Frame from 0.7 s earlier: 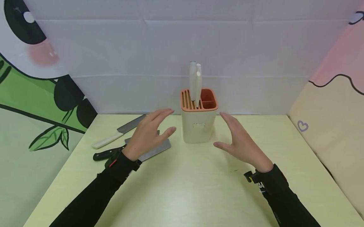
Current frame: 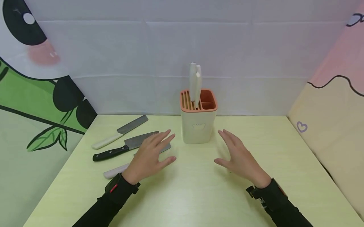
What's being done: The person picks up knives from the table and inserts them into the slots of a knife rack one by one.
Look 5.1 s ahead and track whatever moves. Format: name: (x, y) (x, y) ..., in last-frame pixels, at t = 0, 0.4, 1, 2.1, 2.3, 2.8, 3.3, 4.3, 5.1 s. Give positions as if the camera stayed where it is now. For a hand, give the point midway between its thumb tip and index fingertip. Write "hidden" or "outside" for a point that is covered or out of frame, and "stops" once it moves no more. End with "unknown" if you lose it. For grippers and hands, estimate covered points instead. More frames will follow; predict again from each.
cleaver with pale pink handle: (124, 168) (124, 168) (124, 168) (140, 159) (140, 158) (143, 160) (158, 162) (198, 160) (203, 161)
left hand: (169, 147) (168, 149) (145, 152) (125, 167) (124, 167) (127, 167) (140, 168) (181, 163) (186, 165)
right hand: (212, 145) (210, 149) (192, 154) (172, 163) (172, 164) (177, 162) (191, 153) (209, 146) (209, 147)

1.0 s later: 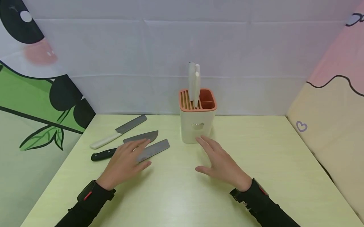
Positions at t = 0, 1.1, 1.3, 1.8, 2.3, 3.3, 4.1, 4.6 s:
cleaver with pale pink handle: (143, 154) (139, 159) (139, 158) (142, 159) (157, 161) (197, 160) (202, 160) (202, 160)
left hand: (144, 152) (123, 167) (123, 167) (126, 167) (138, 168) (179, 163) (185, 164) (186, 165)
right hand: (191, 154) (171, 163) (171, 164) (176, 162) (190, 153) (208, 146) stops

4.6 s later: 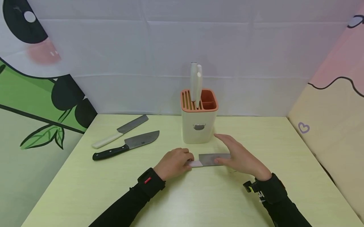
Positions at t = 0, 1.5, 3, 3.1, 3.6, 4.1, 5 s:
cleaver with pale pink handle: (203, 161) (204, 161) (203, 154) (196, 150) (200, 137) (203, 126) (203, 126)
left hand: (186, 165) (170, 138) (163, 133) (163, 133) (165, 133) (169, 127) (179, 119)
right hand: (209, 147) (179, 164) (183, 153) (185, 150) (190, 135) (195, 122) (196, 118)

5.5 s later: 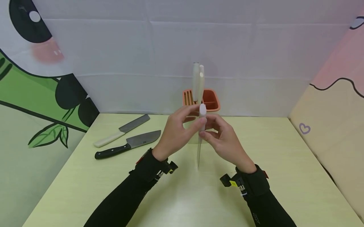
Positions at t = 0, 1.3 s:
right hand: (194, 126) (215, 111)

